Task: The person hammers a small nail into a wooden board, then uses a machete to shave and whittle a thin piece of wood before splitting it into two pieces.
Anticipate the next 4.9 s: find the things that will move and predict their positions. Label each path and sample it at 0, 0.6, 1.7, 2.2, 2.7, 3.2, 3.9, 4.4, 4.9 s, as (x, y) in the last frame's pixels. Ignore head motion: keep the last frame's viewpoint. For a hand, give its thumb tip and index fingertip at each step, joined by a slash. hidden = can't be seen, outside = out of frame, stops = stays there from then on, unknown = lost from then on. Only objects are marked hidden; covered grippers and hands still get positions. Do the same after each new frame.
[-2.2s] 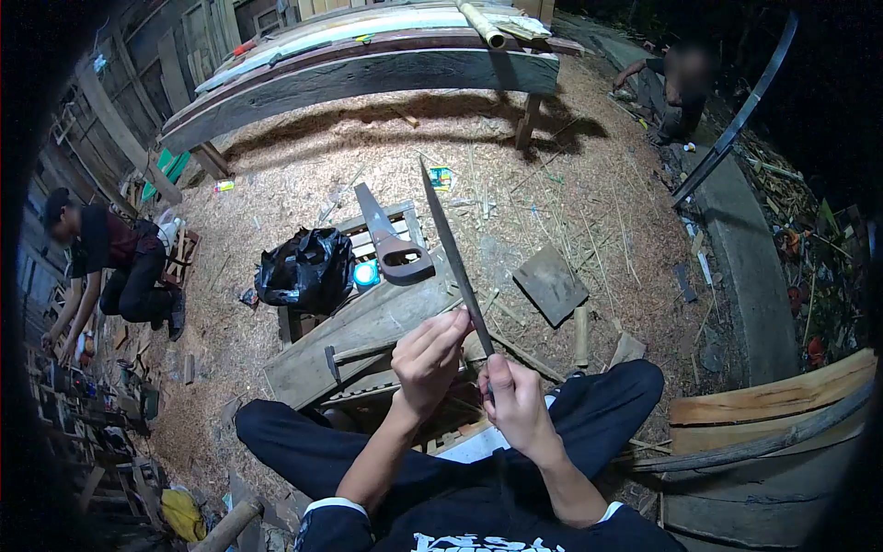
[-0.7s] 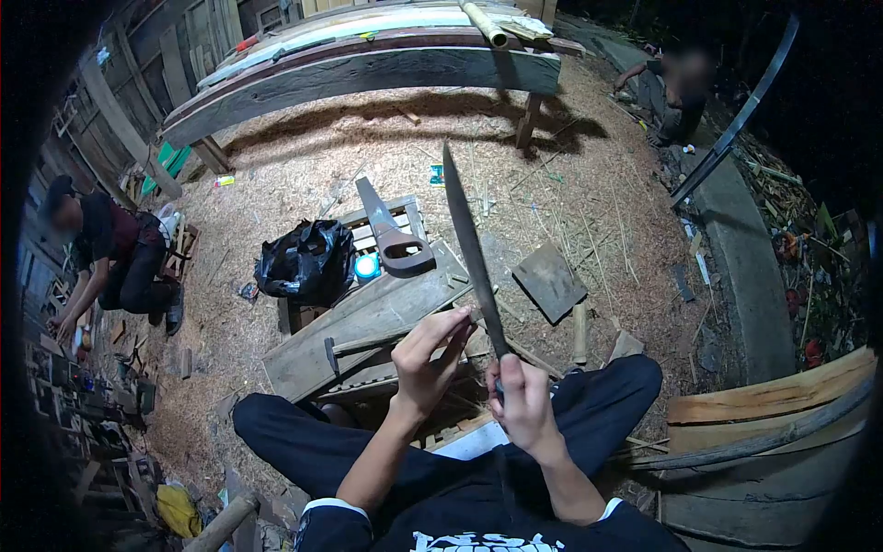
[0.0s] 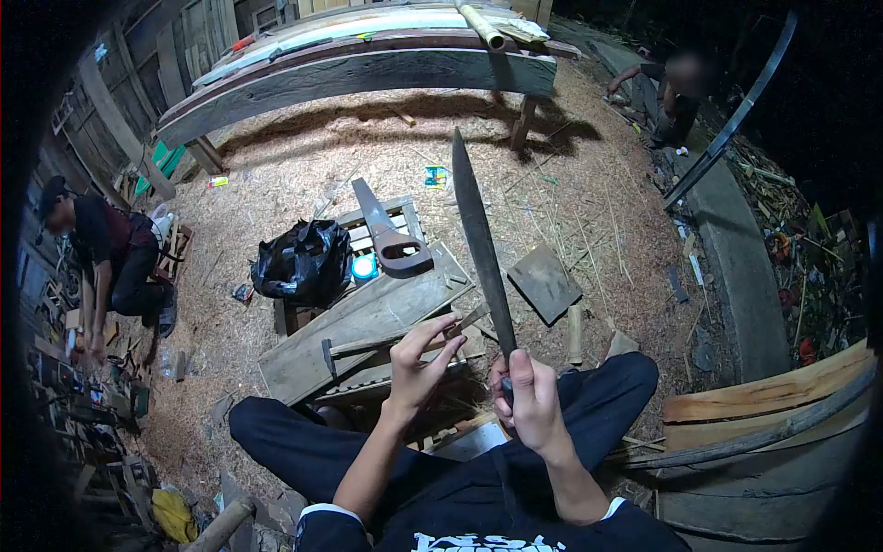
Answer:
machete with dark handle: (488, 273) (469, 280) (467, 279) (478, 281) (467, 293) (474, 302) (486, 298) (478, 301) (464, 310)
thin bamboo strip: (464, 323) (461, 328) (460, 327) (463, 330) (464, 335) (468, 339) (469, 339) (469, 340) (462, 343)
left hand: (459, 339)/(452, 315) (457, 339)/(449, 316) (457, 339)/(453, 321) (458, 338)/(450, 316) (457, 352)/(459, 328) (457, 355)/(461, 331) (467, 353)/(460, 325) (461, 351)/(457, 329) (458, 349)/(449, 326)
right hand: (512, 346)/(495, 383) (496, 345)/(487, 385) (502, 349)/(486, 383) (503, 357)/(488, 390) (505, 357)/(490, 391) (514, 368)/(504, 410) (518, 367)/(503, 409) (513, 366)/(499, 405) (498, 373)/(492, 407)

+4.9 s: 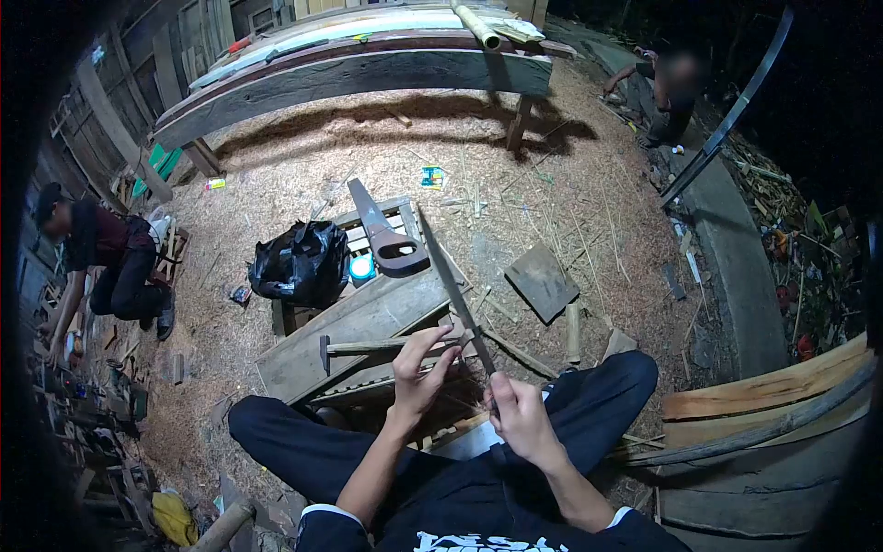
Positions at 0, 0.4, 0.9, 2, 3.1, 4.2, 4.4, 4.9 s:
machete with dark handle: (461, 308) (463, 299) (450, 294) (436, 288) (431, 318) (439, 312) (437, 317) (444, 315)
thin bamboo strip: (459, 341) (459, 325) (456, 337) (451, 336) (427, 322) (439, 322) (435, 326) (442, 323)
left hand: (456, 347)/(447, 324) (463, 334)/(456, 303) (464, 314)/(473, 293) (461, 307)/(470, 297) (419, 319)/(435, 282) (424, 323)/(430, 301) (421, 321)/(426, 301) (431, 317)/(434, 294)
right hand: (496, 371)/(490, 405) (498, 354)/(492, 392) (492, 351)/(492, 381) (477, 350)/(481, 378) (461, 360)/(459, 391) (467, 366)/(457, 395) (468, 368)/(461, 396) (476, 361)/(467, 394)

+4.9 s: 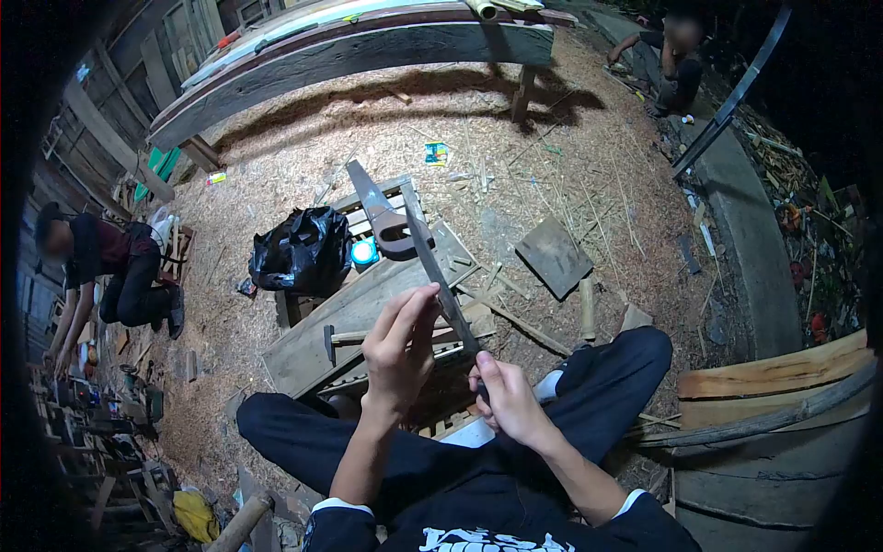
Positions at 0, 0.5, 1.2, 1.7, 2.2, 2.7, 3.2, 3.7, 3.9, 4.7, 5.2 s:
machete with dark handle: (447, 301) (448, 312) (445, 313) (446, 317) (447, 319) (469, 310) (468, 285) (454, 294) (453, 306) (457, 275) (424, 279)
thin bamboo strip: (443, 312) (448, 316) (435, 311) (438, 309) (441, 315) (444, 313) (439, 311) (444, 306) (439, 305) (404, 302) (389, 299)
left hand: (431, 306)/(432, 281) (430, 301)/(433, 279) (412, 302)/(412, 277) (414, 299)/(413, 272) (418, 302)/(420, 273) (422, 297)/(420, 269) (416, 296)/(413, 266) (423, 291)/(420, 260) (413, 291)/(411, 259) (398, 294)/(382, 276) (390, 304)/(383, 292)
right hand: (483, 350)/(475, 385) (478, 353)/(486, 378) (476, 354)/(475, 382) (476, 357)/(483, 373) (476, 358)/(477, 379) (487, 352)/(480, 373) (491, 340)/(478, 376) (486, 345)/(471, 371) (481, 348)/(477, 381) (446, 323)/(456, 314) (419, 344)/(430, 339)

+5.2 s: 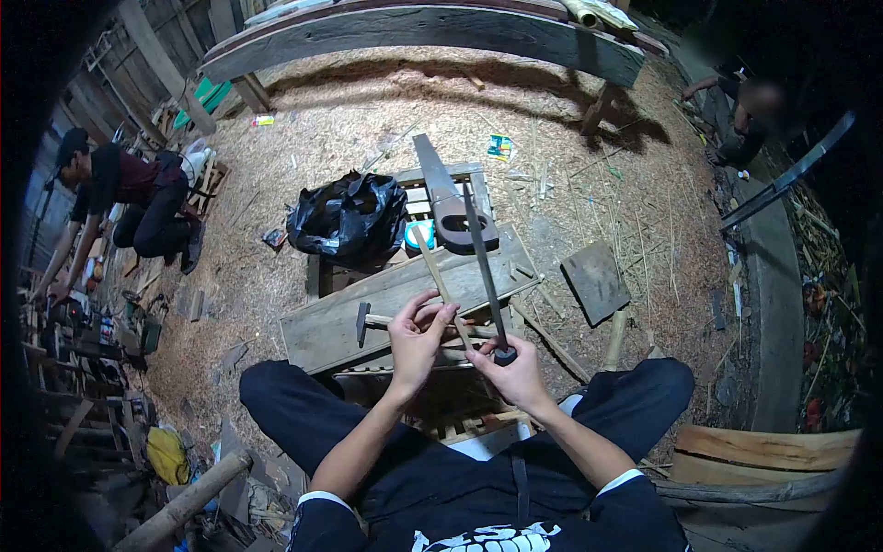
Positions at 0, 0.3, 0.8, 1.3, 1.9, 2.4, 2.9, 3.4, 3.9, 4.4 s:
machete with dark handle: (488, 283) (467, 285) (471, 291) (471, 296) (544, 281) (536, 281) (524, 281) (507, 279) (439, 284) (437, 288)
thin bamboo strip: (446, 297) (435, 299) (427, 305) (393, 311) (469, 337) (472, 340) (476, 336) (441, 308) (403, 304) (403, 312)
left hand: (448, 303)/(440, 286) (435, 300)/(426, 287) (426, 299)/(425, 293) (371, 279)/(367, 272) (469, 320)/(464, 312) (472, 325)/(468, 317) (480, 333)/(477, 325) (440, 308)/(440, 300) (399, 310)/(398, 308) (402, 314)/(399, 312)
right hand: (469, 352)/(479, 349) (463, 364)/(470, 359) (463, 368)/(470, 367) (468, 379)/(481, 381) (517, 333)/(525, 337) (512, 330)/(518, 333) (505, 333)/(515, 338) (512, 325)/(527, 318) (463, 313)/(475, 290) (459, 313)/(471, 284)

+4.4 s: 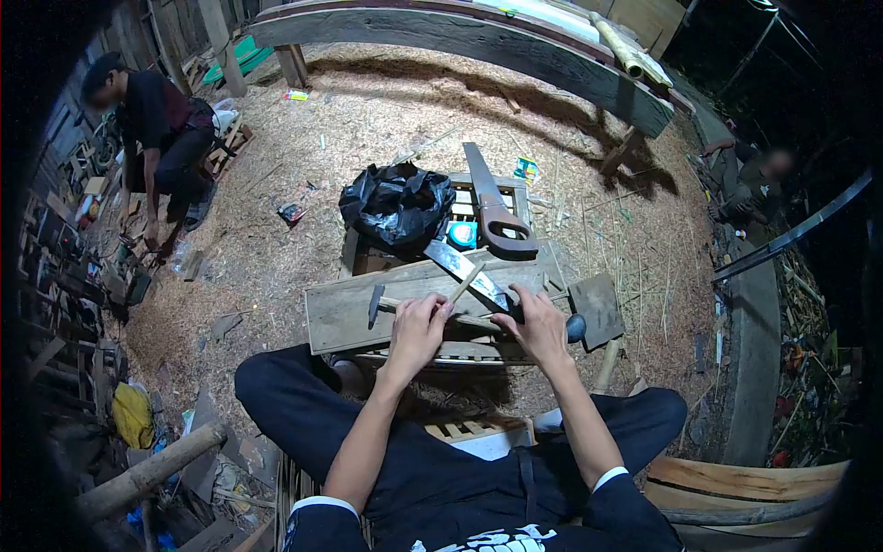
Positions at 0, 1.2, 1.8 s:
machete with dark handle: (483, 284) (422, 281) (402, 275)
thin bamboo strip: (450, 301) (402, 258) (383, 263)
left hand: (450, 302)/(444, 301) (403, 261)/(399, 265) (383, 262)/(380, 266)
right hand: (500, 311)/(515, 285) (433, 291)/(450, 283) (411, 288)/(421, 269)

